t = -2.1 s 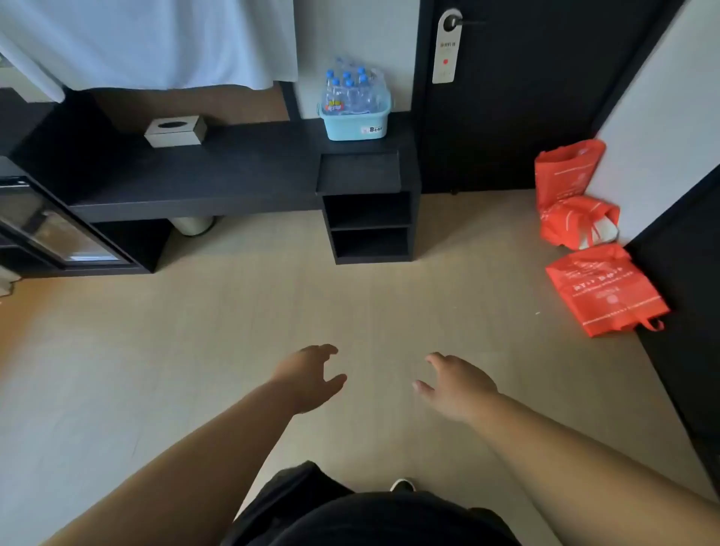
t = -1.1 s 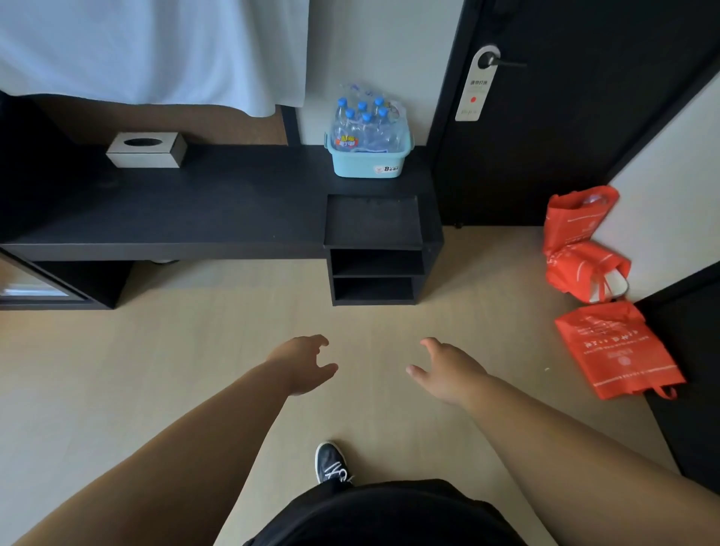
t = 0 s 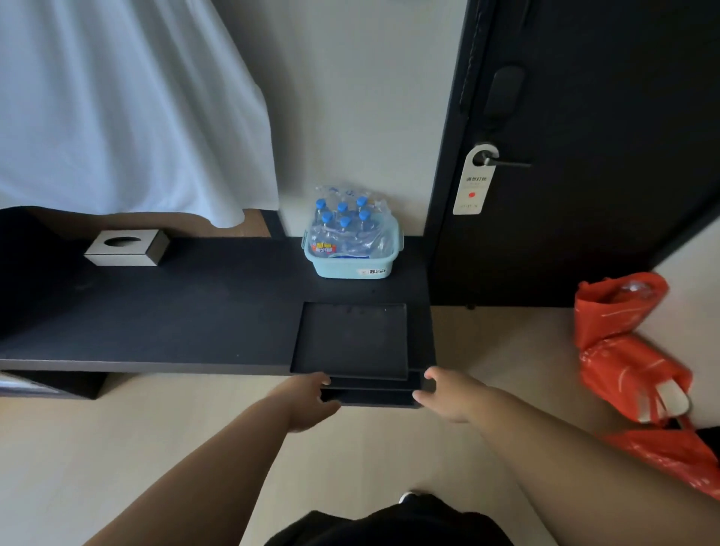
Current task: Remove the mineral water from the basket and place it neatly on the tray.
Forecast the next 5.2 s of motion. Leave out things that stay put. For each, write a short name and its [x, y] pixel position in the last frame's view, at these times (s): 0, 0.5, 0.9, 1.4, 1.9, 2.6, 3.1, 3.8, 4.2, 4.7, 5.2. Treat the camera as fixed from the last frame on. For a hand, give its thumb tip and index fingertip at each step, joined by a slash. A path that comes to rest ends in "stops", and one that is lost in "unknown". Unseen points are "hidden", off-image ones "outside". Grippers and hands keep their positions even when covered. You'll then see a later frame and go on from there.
blue-capped water bottle: [327, 235] [327, 235] [327, 235] [327, 235] [327, 235] [325, 220] [306, 182] [309, 302] [301, 314] [305, 319] [308, 309]
blue-capped water bottle: [345, 239] [345, 239] [345, 239] [345, 239] [345, 239] [343, 222] [331, 182] [332, 298] [323, 318] [329, 329] [334, 322]
left hand: [338, 401]/[326, 379] [347, 355]/[335, 342] [332, 293]/[325, 286] [301, 245]/[295, 245] [321, 218]/[316, 213] [325, 210]/[323, 210] [309, 179]/[306, 173] [316, 287]/[311, 288] [312, 292]/[305, 292] [306, 298]/[305, 299] [305, 295]/[296, 301]
right hand: [415, 390]/[429, 372] [427, 356]/[438, 340] [406, 305]/[420, 296] [355, 257]/[369, 256] [343, 220]/[351, 218] [339, 214]/[343, 213] [325, 176]/[331, 171] [329, 284]/[330, 282] [325, 292]/[329, 295] [329, 295]/[341, 304] [332, 299]/[341, 303]

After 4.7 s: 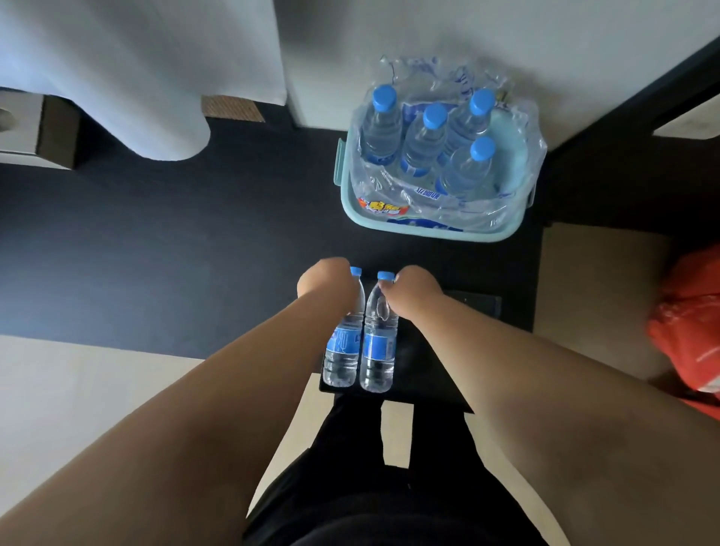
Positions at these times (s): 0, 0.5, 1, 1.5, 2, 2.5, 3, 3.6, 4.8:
blue-capped water bottle: [345, 334] [354, 334] [360, 338] stops
blue-capped water bottle: [380, 335] [393, 341] stops
blue-capped water bottle: [423, 143] [423, 143] [423, 143] [434, 137] [455, 144] [558, 135] [515, 299] [455, 356] [440, 364]
blue-capped water bottle: [467, 173] [467, 173] [467, 173] [463, 172] [482, 167] [570, 163] [551, 287] [483, 353] [469, 366]
left hand: [344, 281]/[342, 286] [345, 292]/[330, 299] [398, 149]/[383, 142] [436, 136]/[429, 120] [448, 127]/[442, 129] [569, 91]/[542, 76] [533, 245]/[503, 240] [464, 301]/[440, 311] [405, 246]/[395, 248]
right hand: [382, 279]/[398, 288] [392, 304]/[404, 303] [471, 153]/[476, 149] [473, 155]/[480, 143] [498, 143]/[502, 137] [586, 117]/[609, 110] [554, 248]/[571, 243] [478, 306]/[491, 312] [485, 236]/[494, 247]

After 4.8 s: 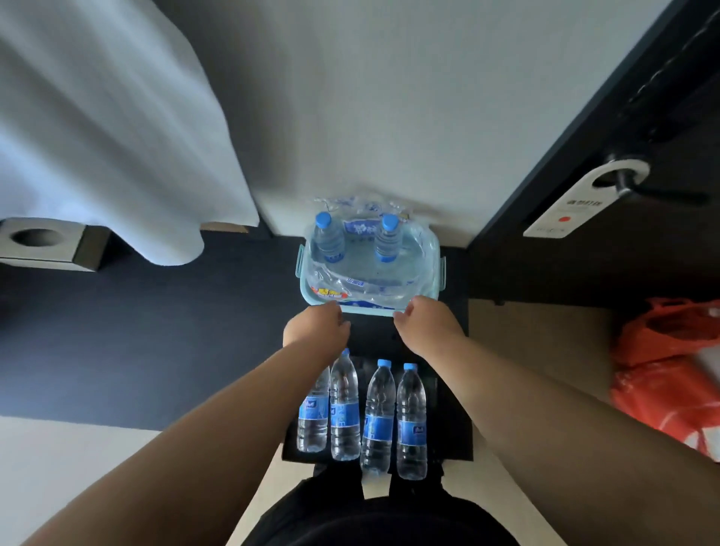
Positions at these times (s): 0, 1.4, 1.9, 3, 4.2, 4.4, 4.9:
blue-capped water bottle: [328, 238] [332, 244] [331, 253] [318, 415] [330, 403] stops
blue-capped water bottle: [388, 239] [382, 247] [376, 261] [361, 418] [372, 402] stops
left hand: [341, 321]/[335, 322] [329, 244]/[325, 242] [333, 243]/[327, 230] [329, 364]/[316, 368] [310, 396]/[302, 383] [297, 406]/[288, 399] [299, 420]/[283, 406]
right hand: [399, 311]/[409, 319] [387, 247]/[387, 236] [368, 244]/[378, 229] [353, 364]/[366, 365] [409, 380]/[424, 392] [416, 407]/[432, 408] [423, 415]/[451, 415]

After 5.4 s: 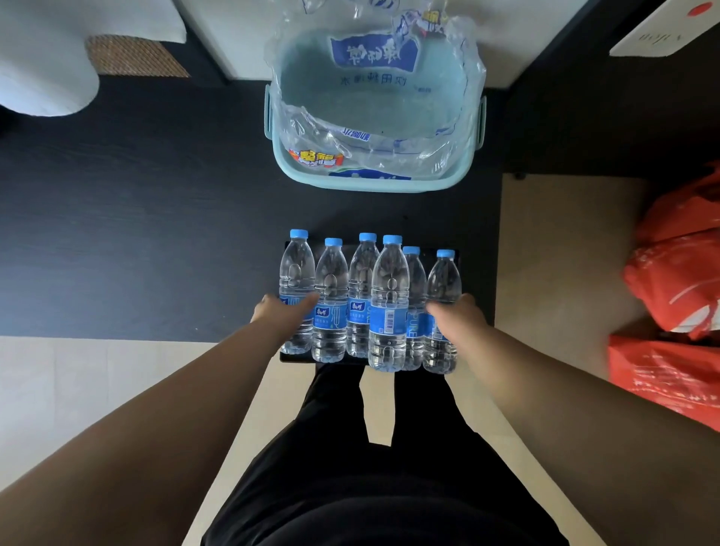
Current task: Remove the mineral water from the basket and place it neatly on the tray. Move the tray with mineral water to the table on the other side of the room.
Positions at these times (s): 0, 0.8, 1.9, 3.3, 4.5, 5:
black rectangular tray: [369, 304] [370, 302] [317, 243] outside outside outside
left hand: [317, 293]/[288, 308] [316, 289]/[294, 298] [192, 218]/[190, 240] outside outside outside
right hand: [427, 309]/[448, 309] [431, 271]/[456, 292] [409, 181]/[441, 206] outside/[19, 387] outside outside

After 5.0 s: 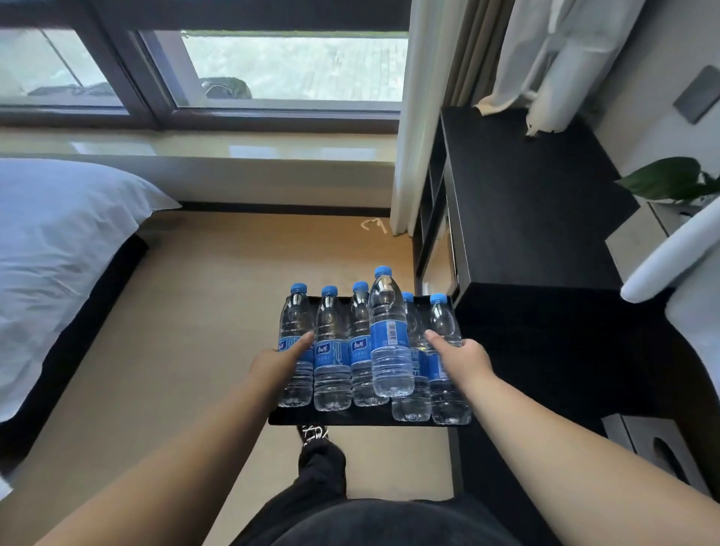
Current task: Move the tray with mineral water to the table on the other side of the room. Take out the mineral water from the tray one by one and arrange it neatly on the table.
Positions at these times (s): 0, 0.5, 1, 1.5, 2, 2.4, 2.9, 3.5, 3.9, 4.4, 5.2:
black rectangular tray: [369, 362] [361, 264] [357, 214] [393, 176] [448, 167] [474, 170] [482, 180] [487, 182] stops
blue-capped water bottle: [296, 342] [296, 342] [296, 342] [296, 342] [296, 342] [296, 342] [296, 342] [296, 342] [296, 342] [296, 342] [483, 152]
blue-capped water bottle: [389, 333] [389, 333] [389, 333] [389, 333] [389, 333] [389, 333] [389, 333] [389, 333] [389, 333] [389, 333] [498, 226]
left hand: [316, 335]/[304, 358] [318, 229]/[309, 253] [321, 180]/[308, 202] [367, 141]/[354, 161] [432, 124]/[417, 139] [479, 125]/[458, 139] [491, 139]/[473, 148] [495, 142]/[484, 137] [493, 147]/[487, 143] [501, 139]/[495, 137] [525, 144]/[509, 143]
right hand: [427, 332]/[436, 351] [411, 236]/[424, 258] [403, 189]/[411, 211] [437, 158]/[439, 178] [493, 159]/[493, 182] [512, 176]/[497, 195] [505, 183]/[497, 201] [512, 191]/[498, 208] [516, 192]/[513, 215] [533, 175]/[525, 182] [566, 158]/[547, 174]

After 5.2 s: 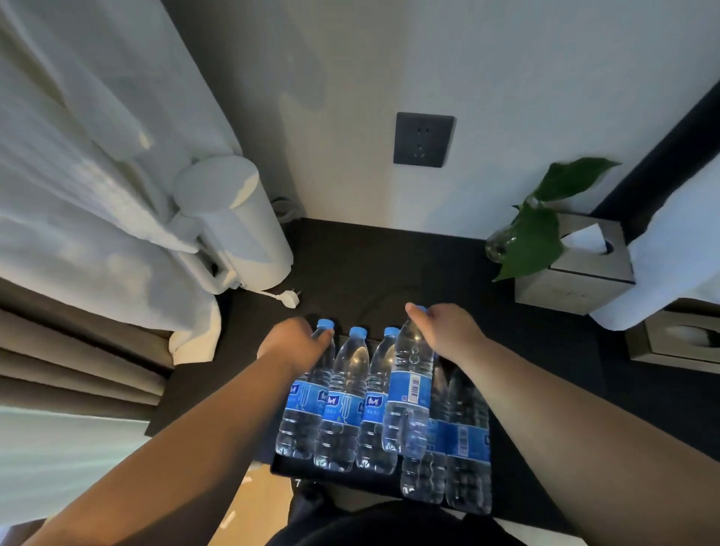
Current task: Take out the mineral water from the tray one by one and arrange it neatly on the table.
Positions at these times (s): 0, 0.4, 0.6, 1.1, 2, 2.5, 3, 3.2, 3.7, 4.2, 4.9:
blue-capped water bottle: [306, 393] [309, 395] [309, 395] [298, 380] [339, 235] [345, 223] stops
blue-capped water bottle: [377, 403] [377, 403] [377, 403] [377, 403] [377, 403] [377, 403] [377, 403] [377, 403] [378, 406] [380, 407] [381, 379]
blue-capped water bottle: [343, 403] [343, 403] [343, 403] [343, 403] [343, 403] [343, 403] [343, 403] [343, 403] [340, 405] [335, 403] [340, 378]
blue-capped water bottle: [409, 386] [418, 389] [420, 390] [407, 389] [379, 241] [376, 225] stops
left hand: [328, 329]/[309, 348] [334, 323]/[313, 334] [332, 323]/[315, 333] [313, 312]/[300, 318] [348, 197]/[342, 190] [351, 187]/[345, 185] [349, 225]/[339, 198] [349, 269]/[337, 250] [359, 335]/[336, 337] [359, 326]/[337, 336] [353, 310]/[341, 312]
right hand: [408, 303]/[428, 339] [400, 309]/[421, 332] [399, 311]/[422, 333] [382, 308]/[416, 325] [379, 211]/[385, 208] [378, 189]/[384, 187] [377, 241]/[395, 208] [379, 298]/[396, 288] [368, 330]/[398, 340] [371, 332]/[390, 342] [373, 308]/[396, 316]

